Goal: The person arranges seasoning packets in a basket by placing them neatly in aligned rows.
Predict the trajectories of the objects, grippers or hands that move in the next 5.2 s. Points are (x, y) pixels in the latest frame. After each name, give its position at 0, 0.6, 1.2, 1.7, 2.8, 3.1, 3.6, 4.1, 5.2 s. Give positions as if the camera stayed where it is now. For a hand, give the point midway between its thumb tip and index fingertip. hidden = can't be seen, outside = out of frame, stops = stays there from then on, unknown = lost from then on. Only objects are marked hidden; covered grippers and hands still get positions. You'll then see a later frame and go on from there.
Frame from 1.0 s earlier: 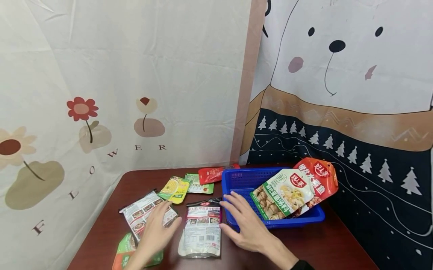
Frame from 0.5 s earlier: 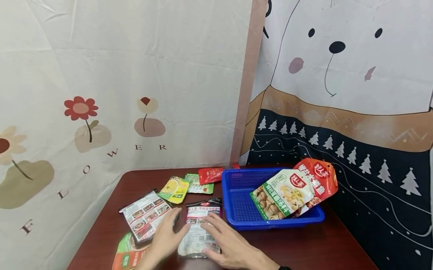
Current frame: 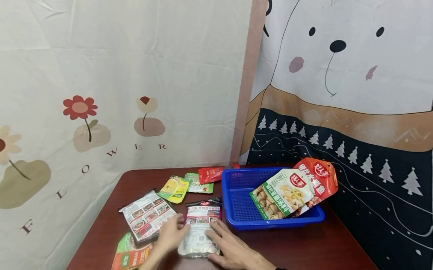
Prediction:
black and cream pickled-cabbage fish seasoning packet: (201, 228) (200, 228) (191, 222) (189, 212) (207, 195) (209, 193) (215, 185) (214, 175) (217, 172)
left hand: (187, 223) (188, 225) (177, 219) (173, 211) (190, 195) (193, 189) (198, 180) (212, 172) (214, 173)
right hand: (207, 246) (208, 246) (200, 245) (210, 215) (225, 208) (228, 209) (230, 203) (227, 195) (217, 199)

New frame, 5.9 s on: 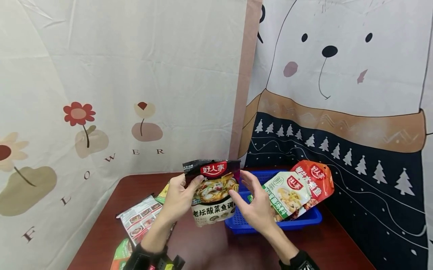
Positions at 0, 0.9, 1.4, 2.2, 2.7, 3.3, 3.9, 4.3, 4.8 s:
black and cream pickled-cabbage fish seasoning packet: (213, 192) (221, 202) (222, 206) (250, 195) (274, 182) (260, 187) (255, 191) (258, 192) (269, 191)
left hand: (207, 172) (214, 182) (216, 183) (216, 186) (221, 200) (226, 205) stops
right hand: (236, 182) (236, 204) (234, 206) (265, 198) (286, 183) (273, 193) (266, 199) (271, 200) (286, 200)

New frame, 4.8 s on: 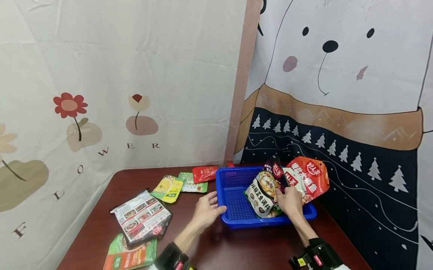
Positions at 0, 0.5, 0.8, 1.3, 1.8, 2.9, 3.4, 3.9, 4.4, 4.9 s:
left hand: (223, 201) (222, 200) (223, 201) (222, 200) (223, 201) (223, 200) (221, 198) (208, 195) (177, 205) (146, 216)
right hand: (282, 196) (275, 193) (286, 189) (292, 196) (293, 198) (290, 186) (274, 188) (253, 194) (224, 203) (192, 212)

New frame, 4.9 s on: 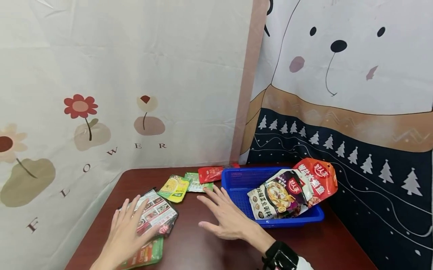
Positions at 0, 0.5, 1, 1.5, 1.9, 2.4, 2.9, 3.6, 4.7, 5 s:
dark brown and red boiled fish seasoning packet: (149, 215) (149, 215) (149, 215) (149, 215) (149, 215) (148, 211) (149, 204) (165, 200) (197, 196) (199, 193)
left hand: (153, 215) (144, 222) (146, 234) (151, 236) (152, 239) (149, 237) (143, 219) (151, 187) (175, 178) (184, 191)
right hand: (198, 212) (178, 217) (166, 226) (163, 233) (164, 233) (167, 228) (169, 210) (180, 187) (209, 183) (213, 179)

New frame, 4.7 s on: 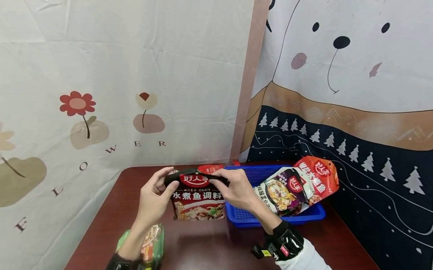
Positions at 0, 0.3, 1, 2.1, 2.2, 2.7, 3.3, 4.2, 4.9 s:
dark brown and red boiled fish seasoning packet: (198, 196) (200, 193) (206, 193) (215, 193) (216, 193) (220, 193) (250, 184) (261, 178) (251, 183)
left hand: (176, 177) (184, 190) (190, 190) (200, 185) (201, 185) (205, 184) (212, 187) (229, 202) (229, 203)
right hand: (210, 182) (214, 178) (226, 184) (223, 196) (224, 195) (231, 192) (259, 182) (270, 186) (259, 189)

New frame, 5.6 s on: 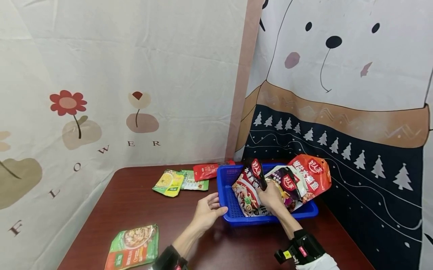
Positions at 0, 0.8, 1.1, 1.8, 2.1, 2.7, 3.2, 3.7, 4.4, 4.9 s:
left hand: (224, 202) (224, 202) (224, 202) (224, 202) (224, 202) (224, 202) (216, 198) (190, 201) (187, 188) (196, 179)
right hand: (261, 193) (276, 197) (281, 201) (281, 203) (284, 196) (270, 187) (248, 190) (218, 200) (198, 183) (201, 172)

